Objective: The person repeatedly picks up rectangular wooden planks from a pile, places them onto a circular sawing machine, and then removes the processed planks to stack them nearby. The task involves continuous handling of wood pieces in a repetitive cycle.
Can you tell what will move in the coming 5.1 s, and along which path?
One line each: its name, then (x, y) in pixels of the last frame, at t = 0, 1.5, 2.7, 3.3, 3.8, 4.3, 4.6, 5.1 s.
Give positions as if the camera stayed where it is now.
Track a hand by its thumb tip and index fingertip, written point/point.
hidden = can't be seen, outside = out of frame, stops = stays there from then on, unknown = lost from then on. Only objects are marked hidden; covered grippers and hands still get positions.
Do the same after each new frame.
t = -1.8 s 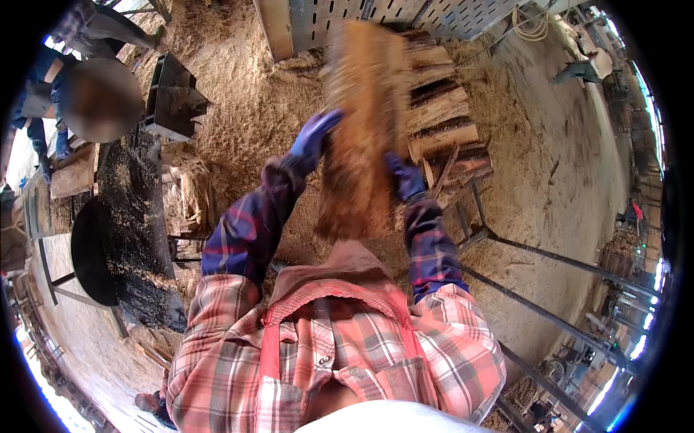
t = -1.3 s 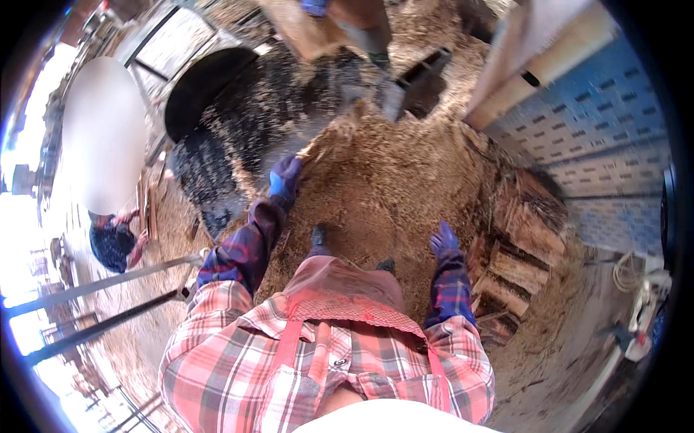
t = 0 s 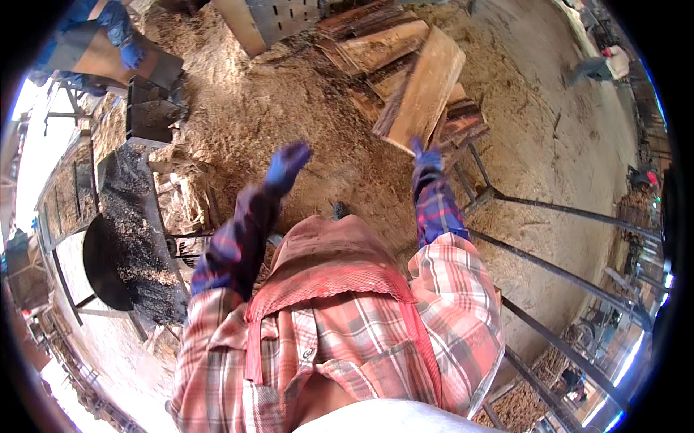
pale wood slab: (421, 89) (434, 100) stops
thick bark-covered slab: hidden hidden hidden (47, 191) (47, 191) (89, 164) (93, 156) (99, 148)
left hand: (306, 152)/(307, 151) (183, 280)/(181, 284) (182, 282)/(182, 285) (179, 280)/(180, 283) (164, 261)/(169, 264) (134, 152)/(140, 158) (134, 134)/(138, 159) (144, 132)/(154, 142)
right hand: (412, 142)/(421, 141) (312, 162)/(317, 169) (290, 185)/(294, 182) (291, 192)/(291, 190) (198, 185)/(202, 188) (101, 121)/(106, 121) (116, 110)/(119, 114) (115, 108)/(122, 112)

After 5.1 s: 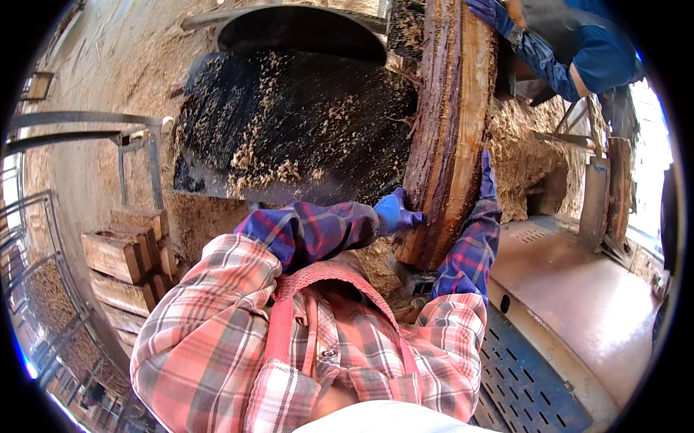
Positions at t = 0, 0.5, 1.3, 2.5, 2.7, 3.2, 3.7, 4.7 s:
thick bark-covered slab: (455, 130) (418, 122) (320, 145) (394, 279) (417, 263) hidden hidden hidden
left hand: (421, 216)/(408, 194) (386, 216)/(377, 196) (281, 205)/(283, 193) (306, 170)/(336, 172) (245, 104)/(259, 101) (209, 9)/(219, 11) outside (177, 22)/(189, 25)
right hand: (482, 155)/(472, 149) (458, 149)/(449, 146) (371, 128)/(374, 123) (386, 323)/(392, 308) (368, 234)/(364, 250) (259, 90)/(256, 94) (313, 25)/(313, 26) outside

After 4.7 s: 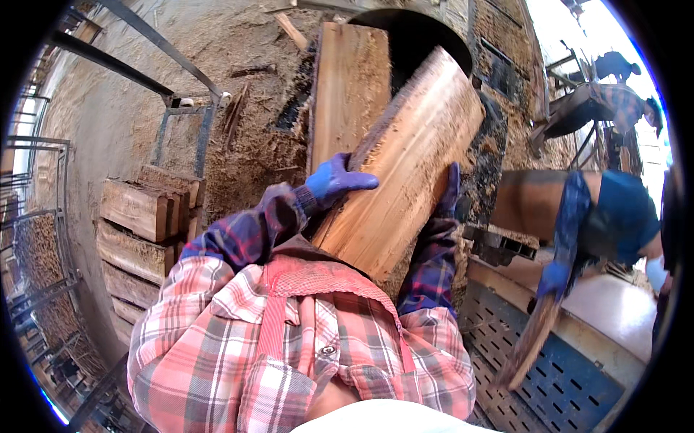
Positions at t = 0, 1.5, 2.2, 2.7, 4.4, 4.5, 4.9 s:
wide sawn plank: (349, 92) (184, 256) (137, 323) hidden hidden hidden hidden
wide sawn plank: (399, 162) (159, 316) (125, 367) (125, 367) hidden hidden hidden
reddish bark-edged slab: hidden hidden hidden (521, 252) (357, 287) (358, 297) (377, 408)
left hand: (377, 180)/(366, 164) (183, 305)/(187, 291) (187, 350)/(189, 345) (185, 291)/(192, 291) (369, 252)/(376, 255) (379, 268)/(386, 271) (375, 404)/(376, 398)
right hand: (458, 168)/(445, 155) (167, 246)/(177, 240) (168, 331)/(165, 331) (303, 269)/(305, 261) (337, 339)/(356, 338) (335, 348)/(353, 348) (350, 425)/(347, 421)

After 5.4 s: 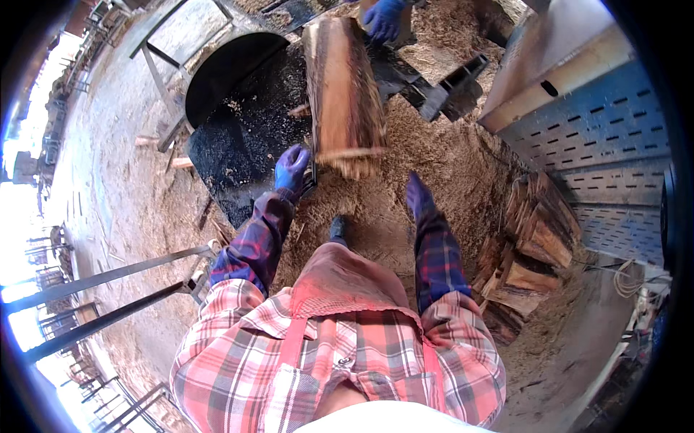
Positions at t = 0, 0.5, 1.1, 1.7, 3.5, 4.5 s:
orange slab with bark edges: (343, 92) (380, 174) (494, 389) hidden hidden hidden
left hand: (308, 153)/(306, 151) (348, 182)/(351, 177) (514, 349)/(512, 347) (376, 262)/(375, 255) (283, 218)/(278, 213) (287, 214)/(276, 206)
right hand: (410, 175)/(405, 181) (413, 201)/(396, 199) (453, 399)/(454, 394) (417, 286)/(418, 283) (416, 235)/(417, 234) (407, 218)/(409, 222)

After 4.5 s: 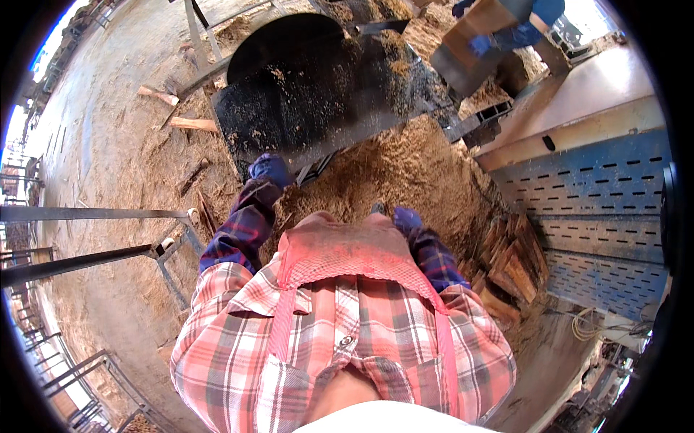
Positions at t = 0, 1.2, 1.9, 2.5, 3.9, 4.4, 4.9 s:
dark rough log slab: hidden (438, 54) (423, 74) (407, 80) (284, 133) (260, 131) (330, 209)
long bark strip: hidden (392, 30) (402, 58) (378, 67) (199, 148) hidden hidden
left hand: (289, 177)/(279, 168) (408, 49)/(410, 58) (411, 64)/(411, 69) (389, 66)/(392, 74) (184, 143)/(194, 138) (260, 166)/(251, 169) (330, 150)/(338, 153)
right hand: (392, 210)/(392, 215) (417, 105)/(423, 80) (440, 59)/(432, 56) (425, 67)/(417, 66) (305, 107)/(310, 104) (286, 142)/(288, 137) (355, 238)/(338, 225)

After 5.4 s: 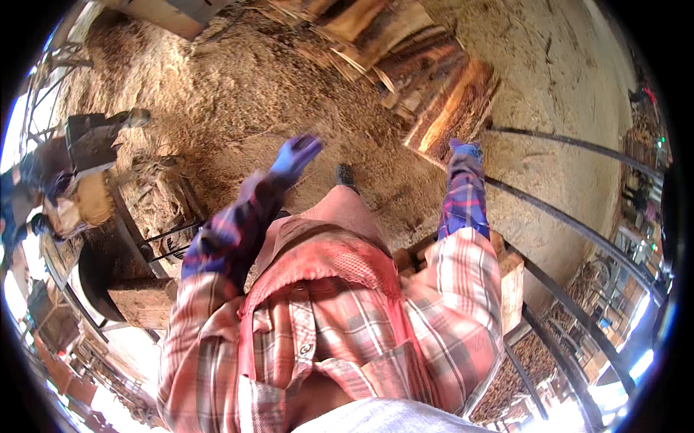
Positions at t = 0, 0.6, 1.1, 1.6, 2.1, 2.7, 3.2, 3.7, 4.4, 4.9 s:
dark rough log slab: (453, 110) hidden hidden hidden hidden hidden hidden hidden hidden (282, 111)
broad sawdust-covered plank: (141, 303) (141, 303) (141, 303) (141, 303) (157, 314) (236, 321) hidden hidden hidden hidden
broad sawdust-covered plank: hidden (85, 221) (90, 245) (128, 304) (149, 315) (216, 329) (401, 407) (431, 392) hidden hidden
narrow reddish wood slab: hidden hidden hidden hidden (77, 325) (77, 325) (77, 325) (77, 325) (43, 272) hidden
left hand: (312, 147)/(315, 137) (132, 271)/(132, 267) (109, 263)/(112, 249) (147, 328)/(150, 317) (185, 330)/(186, 320) (264, 321)/(261, 312) (450, 374)/(442, 369) (303, 320)/(298, 312) (108, 288)/(113, 279) (56, 122)/(65, 102)
right hand: (449, 135)/(466, 138) (130, 169)/(141, 170) (127, 214)/(128, 210) (104, 251)/(114, 252) (122, 299)/(130, 296) (167, 333)/(184, 326) (351, 409)/(358, 396) (241, 347)/(252, 341) (76, 226)/(80, 217) (176, 218)/(181, 196)

